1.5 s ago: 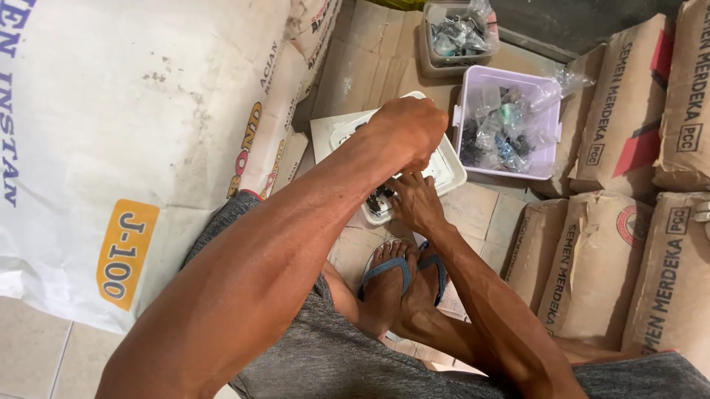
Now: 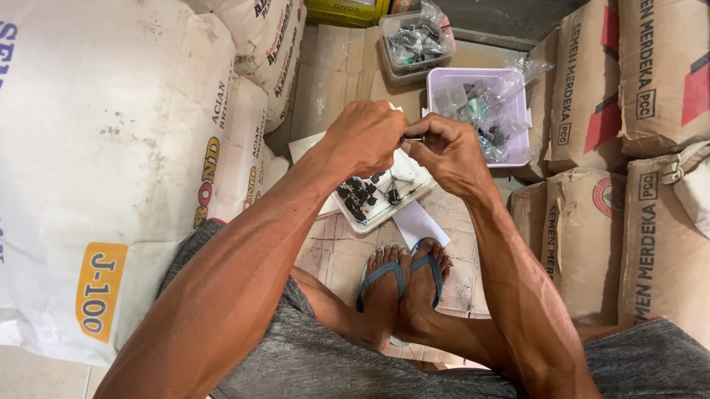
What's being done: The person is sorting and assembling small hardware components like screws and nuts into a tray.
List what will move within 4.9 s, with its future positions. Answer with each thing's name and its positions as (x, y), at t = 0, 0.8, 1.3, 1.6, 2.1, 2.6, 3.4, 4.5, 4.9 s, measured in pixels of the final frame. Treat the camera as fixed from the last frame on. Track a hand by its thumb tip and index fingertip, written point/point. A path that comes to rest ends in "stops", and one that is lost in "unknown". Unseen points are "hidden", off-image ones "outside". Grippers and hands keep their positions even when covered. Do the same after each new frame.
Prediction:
small black component with wire leads: (415, 137) (421, 163) hidden hidden hidden hidden hidden hidden hidden
small black component with wire leads: hidden hidden hidden hidden hidden (391, 176) (410, 125) hidden hidden
left hand: (389, 141)/(390, 143) (389, 155)/(378, 145) (376, 176)/(374, 170) (371, 173)/(378, 169) (367, 171)/(371, 170) (371, 170)/(376, 163) (386, 139)/(384, 146) (384, 160)/(384, 152) (369, 184)/(375, 182)
right hand: (404, 147)/(406, 134) (408, 168)/(404, 164) (381, 198)/(378, 191) (375, 208)/(372, 206) (383, 191)/(379, 183) (369, 182)/(370, 185) (414, 135)/(414, 117) (425, 151)/(423, 140) (414, 185)/(412, 180)

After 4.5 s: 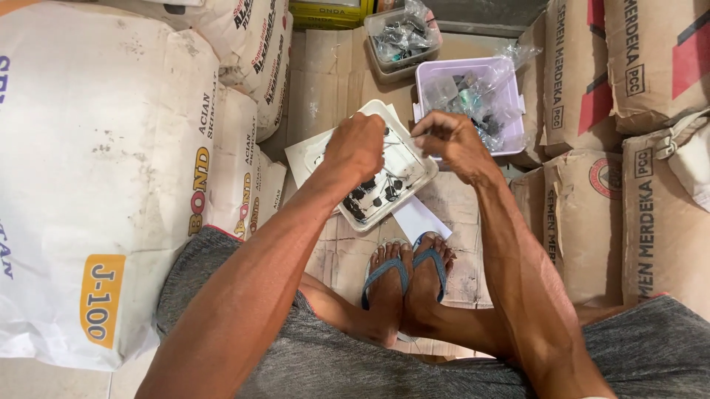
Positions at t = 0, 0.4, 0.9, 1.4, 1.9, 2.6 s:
small black component with wire leads: hidden hidden (390, 192) (424, 117) (408, 124) (405, 134)
left hand: (375, 156)/(375, 148) (363, 181)/(369, 178) (367, 180)/(370, 178) (403, 129)/(400, 143) (391, 136)/(391, 145) (418, 138)/(401, 140)
right hand: (414, 144)/(412, 133) (410, 180)/(408, 174) (395, 191)/(394, 193) (439, 108)/(431, 102) (408, 133)/(407, 115) (405, 146)/(408, 138)

